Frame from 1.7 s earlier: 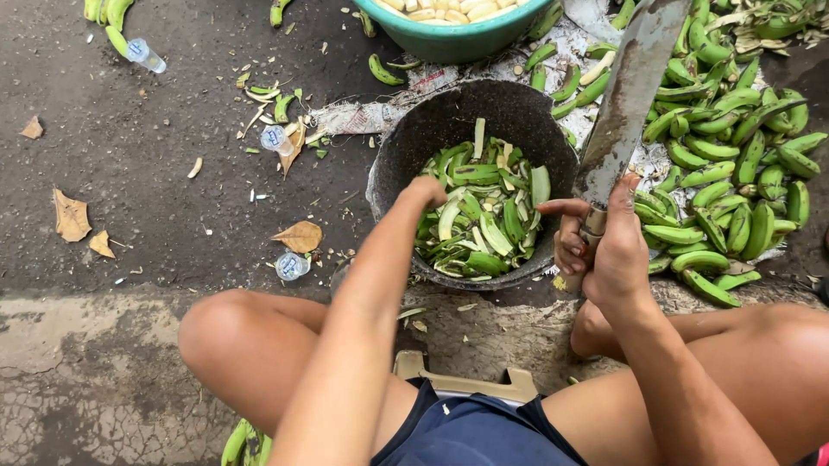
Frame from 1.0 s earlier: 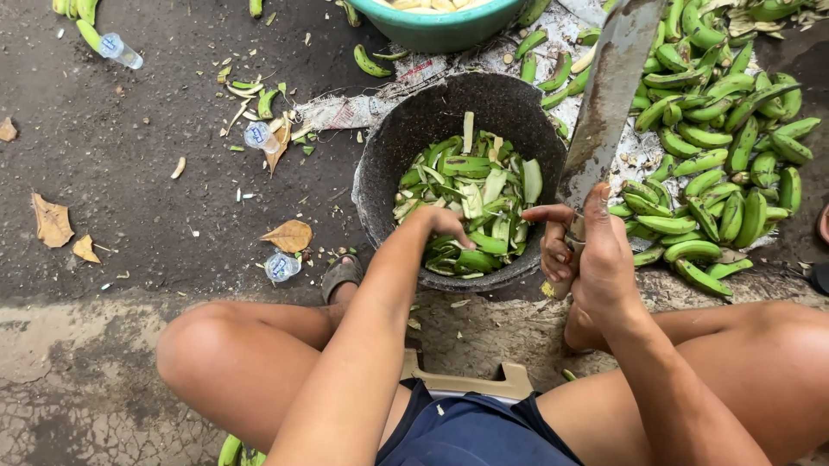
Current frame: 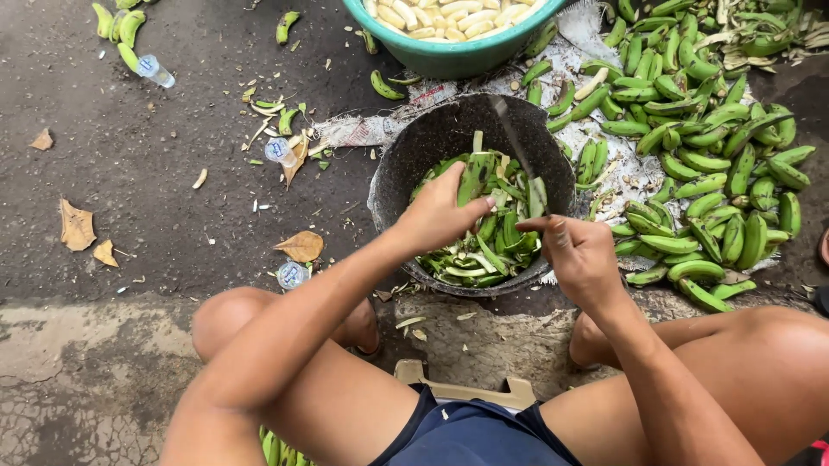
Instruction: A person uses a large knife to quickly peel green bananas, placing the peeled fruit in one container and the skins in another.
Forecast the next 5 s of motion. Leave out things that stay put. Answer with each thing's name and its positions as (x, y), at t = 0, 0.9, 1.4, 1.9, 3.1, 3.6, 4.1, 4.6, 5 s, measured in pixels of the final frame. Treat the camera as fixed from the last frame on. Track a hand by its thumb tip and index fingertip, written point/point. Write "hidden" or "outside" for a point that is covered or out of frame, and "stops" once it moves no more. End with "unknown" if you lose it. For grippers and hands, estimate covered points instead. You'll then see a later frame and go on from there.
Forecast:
large steel knife: (521, 158) (468, 242) (506, 170) (491, 203) (485, 226) (472, 224) (467, 210) (466, 201) (474, 200)
thick green banana: (474, 181) (487, 222) (473, 229) (466, 247) (420, 183) (410, 191) (414, 179) (424, 180) (430, 179)
left hand: (496, 204)/(482, 180) (473, 237)/(471, 227) (487, 236)/(475, 208) (456, 238)/(470, 215) (438, 194)/(442, 173) (425, 195)/(433, 177) (400, 175)/(430, 172) (387, 162)/(426, 162) (402, 147)/(437, 148)
right hand: (554, 215)/(532, 264) (511, 261)/(549, 279) (540, 211)/(514, 252) (533, 244)/(518, 255) (530, 257)/(491, 292) (507, 259)/(477, 290) (505, 246)/(474, 284) (505, 240)/(477, 278) (519, 236)/(482, 276)

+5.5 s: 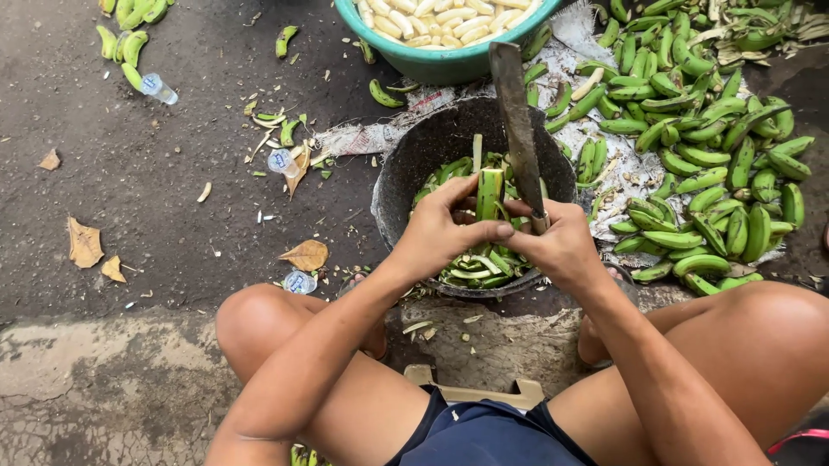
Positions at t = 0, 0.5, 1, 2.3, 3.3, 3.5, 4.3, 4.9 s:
large steel knife: (518, 129) (497, 149) (495, 147) (562, 155) (486, 215) (482, 222) (476, 214) (498, 200)
thick green banana: (490, 198) (492, 213) (491, 213) (453, 206) (423, 173) (423, 178) (413, 177) (432, 173)
left hand: (514, 224)/(497, 177) (504, 234)/(491, 204) (492, 227)/(492, 204) (433, 172)/(458, 180) (441, 177)/(436, 148) (445, 185)/(436, 160) (431, 178)/(432, 154) (448, 172)/(445, 149)
right hand: (481, 223)/(490, 216) (499, 231)/(512, 253) (498, 231)/(518, 250) (515, 240)/(517, 206) (527, 250)/(483, 287) (521, 255)/(481, 295) (516, 248)/(485, 289) (504, 255)/(501, 277)

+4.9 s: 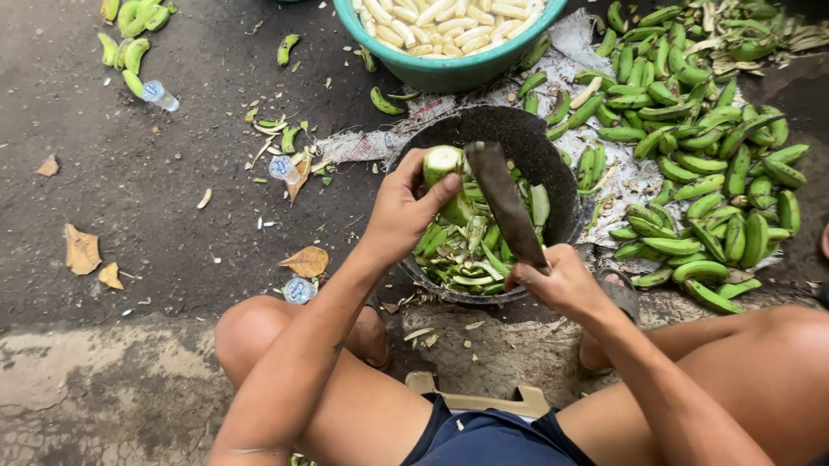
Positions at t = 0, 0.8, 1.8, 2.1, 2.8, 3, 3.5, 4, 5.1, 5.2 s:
large steel knife: (506, 207) (508, 168) (526, 148) (548, 143) (489, 204) (461, 239) (482, 198) (497, 160) (487, 228) (485, 233)
thick green banana: (444, 180) (490, 228) (452, 211) (463, 246) (463, 242) (457, 234) (446, 238) (446, 234) (429, 184) (432, 191)
left hand: (460, 179)/(456, 156) (503, 222)/(500, 192) (479, 176)/(474, 191) (495, 191)/(489, 216) (454, 174)/(493, 208) (452, 173)/(487, 200) (446, 176)/(473, 206) (449, 172)/(480, 210) (453, 193)/(446, 162) (452, 200)/(446, 172)
right hand: (512, 261)/(509, 283) (495, 227)/(503, 243) (499, 218)/(495, 215) (498, 226)/(497, 211) (512, 241)/(528, 251) (503, 263)/(536, 265) (516, 229)/(544, 259) (523, 206)/(528, 253) (526, 258)/(489, 299) (525, 261)/(486, 301)

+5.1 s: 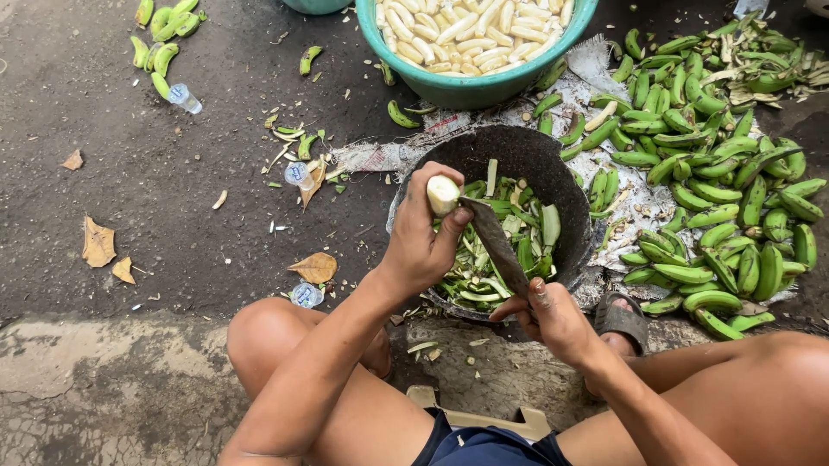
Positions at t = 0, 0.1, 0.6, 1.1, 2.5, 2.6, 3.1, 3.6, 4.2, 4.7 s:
large steel knife: (496, 246) (494, 250) (484, 232) (480, 225) (516, 173) (512, 172) (529, 168) (480, 243) (475, 247) (473, 258)
thick green banana: (443, 201) (446, 207) (439, 195) (448, 197) (513, 241) (510, 242) (492, 242) (455, 217) (464, 235) (459, 236)
left hand: (466, 211)/(461, 180) (465, 218)/(460, 189) (442, 194)/(464, 192) (426, 173)/(455, 179) (515, 240)/(511, 210) (515, 237)/(508, 207) (506, 232)/(499, 211) (436, 189)/(478, 185) (442, 210)/(465, 210) (439, 208)/(474, 201)
right hand: (535, 278)/(494, 317) (533, 281)/(491, 319) (533, 262)/(500, 305) (525, 261)/(498, 296) (515, 245)/(528, 263) (512, 246)/(522, 260) (545, 234)/(545, 248) (521, 273)/(546, 292) (511, 267)/(551, 284) (514, 277)/(552, 299)

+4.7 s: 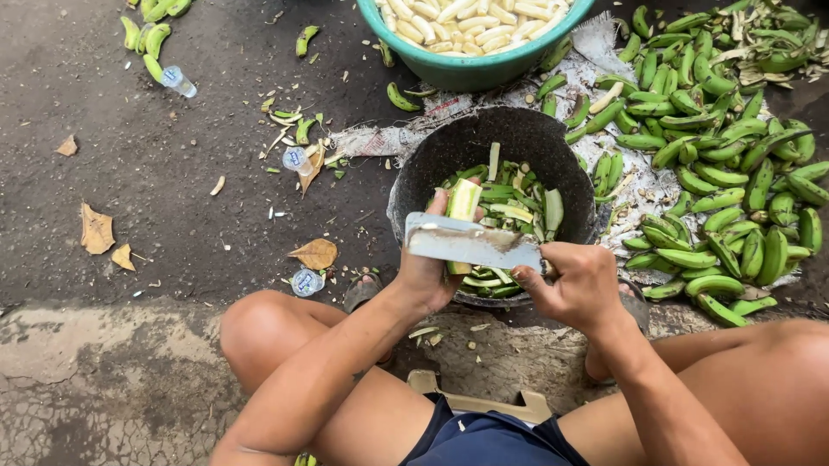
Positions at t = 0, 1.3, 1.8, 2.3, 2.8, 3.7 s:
large steel knife: (475, 245) (483, 220) (500, 218) (460, 262) (494, 208) (662, 145)
thick green banana: (461, 223) (463, 231) (443, 209) (467, 209) (495, 251) hidden
left hand: (440, 193)/(477, 186) (445, 201)/(472, 205) (420, 166)/(452, 179) (438, 175)/(475, 185) (487, 205)/(520, 214) (474, 167)/(469, 184)
right hand: (517, 265)/(555, 286) (516, 251)/(556, 276) (537, 255)/(532, 281) (504, 292)/(542, 296) (534, 239)/(553, 274) (669, 197)/(586, 249)

